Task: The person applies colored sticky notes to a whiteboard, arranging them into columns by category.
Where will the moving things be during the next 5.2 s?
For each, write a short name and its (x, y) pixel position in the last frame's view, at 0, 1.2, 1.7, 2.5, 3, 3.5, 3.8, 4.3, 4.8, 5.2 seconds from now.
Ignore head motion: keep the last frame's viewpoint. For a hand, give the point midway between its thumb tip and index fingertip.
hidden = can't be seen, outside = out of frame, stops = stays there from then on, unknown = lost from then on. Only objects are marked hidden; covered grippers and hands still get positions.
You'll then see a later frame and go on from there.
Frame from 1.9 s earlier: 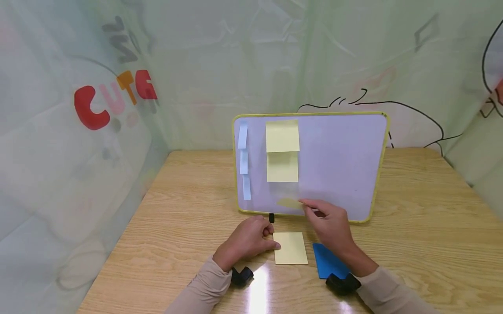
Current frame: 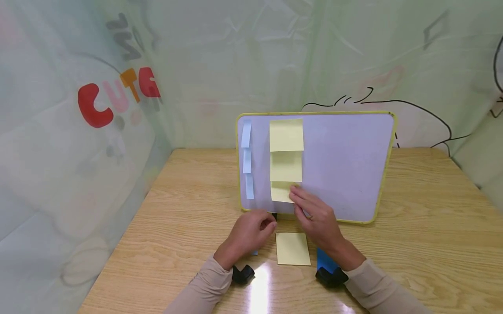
left hand: (287, 223) (284, 197) (284, 196) (284, 197) (285, 200) stops
right hand: (303, 199) (303, 203) (304, 203) (302, 205) (301, 206) (289, 205) (288, 204) (302, 203) (292, 202) (301, 204)

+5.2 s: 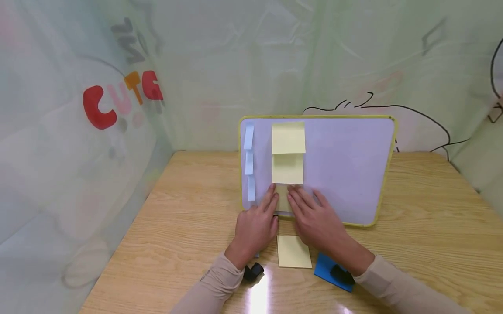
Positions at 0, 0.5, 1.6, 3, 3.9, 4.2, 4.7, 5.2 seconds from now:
blue sticky note pad: (333, 271) (333, 271) (333, 271) (333, 261) (331, 258) stops
left hand: (287, 204) (288, 204) (293, 208) (310, 236) (327, 251) (326, 254) stops
right hand: (303, 207) (298, 209) (339, 246) (340, 243) (339, 239) (341, 240) (338, 245) (342, 238)

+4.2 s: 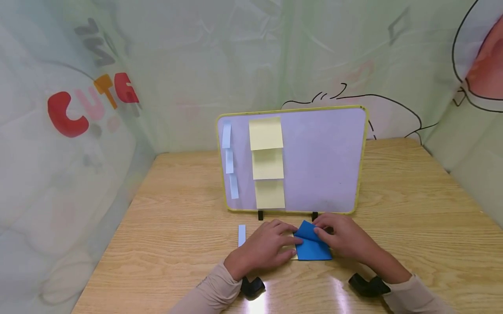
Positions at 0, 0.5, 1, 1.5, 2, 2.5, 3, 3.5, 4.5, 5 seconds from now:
blue square sticky note: (309, 231) (311, 234) (309, 228) (311, 223) (315, 220) (318, 216) (327, 205) (325, 204) (321, 193) (326, 159)
right hand: (323, 229) (321, 235) (324, 228) (329, 224) (335, 221) (339, 217) (346, 206) (341, 207) (342, 195) (347, 164)

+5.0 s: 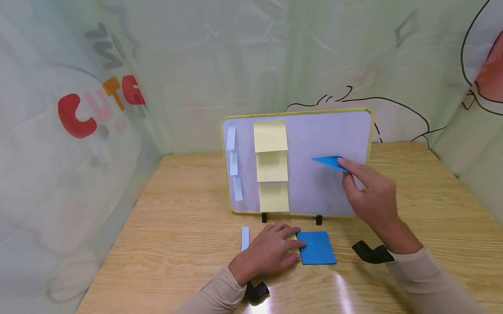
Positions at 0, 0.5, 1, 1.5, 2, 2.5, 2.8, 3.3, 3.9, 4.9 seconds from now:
blue square sticky note: (331, 162) (328, 141) (322, 133) (322, 132) (322, 134) stops
left hand: (314, 249) (314, 249) (312, 246) (312, 241) (311, 192) (319, 150) (323, 144) stops
right hand: (352, 167) (347, 145) (339, 140) (340, 140) (338, 142) (338, 144) (338, 145) (331, 147) (330, 141) (339, 138)

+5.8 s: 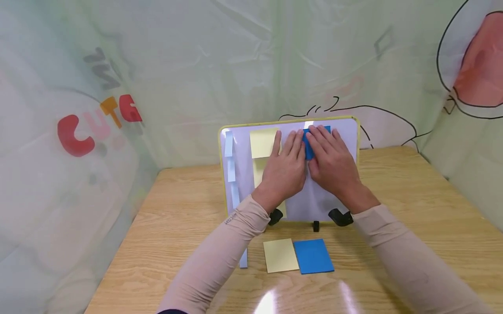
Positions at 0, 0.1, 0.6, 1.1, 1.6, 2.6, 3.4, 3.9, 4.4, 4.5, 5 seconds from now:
left hand: (316, 152) (316, 152) (316, 153) (315, 154) (312, 157) (315, 215) (313, 239) (310, 241) (307, 244) (307, 244) (306, 251)
right hand: (320, 145) (320, 145) (327, 145) (342, 149) (341, 167) (335, 198) (318, 245) (319, 256) (323, 253) (325, 251) (325, 247)

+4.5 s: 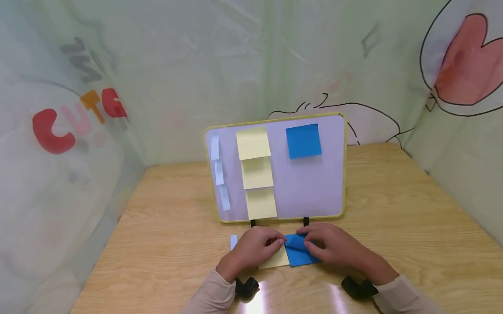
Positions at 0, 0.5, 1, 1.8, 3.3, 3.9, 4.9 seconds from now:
blue square sticky note: (297, 244) (299, 243) (299, 236) (300, 234) (309, 224) (314, 217) (316, 210)
left hand: (297, 239) (297, 246) (300, 247) stops
right hand: (315, 246) (315, 241) (311, 231) (312, 230) (323, 220) (330, 213) (334, 207)

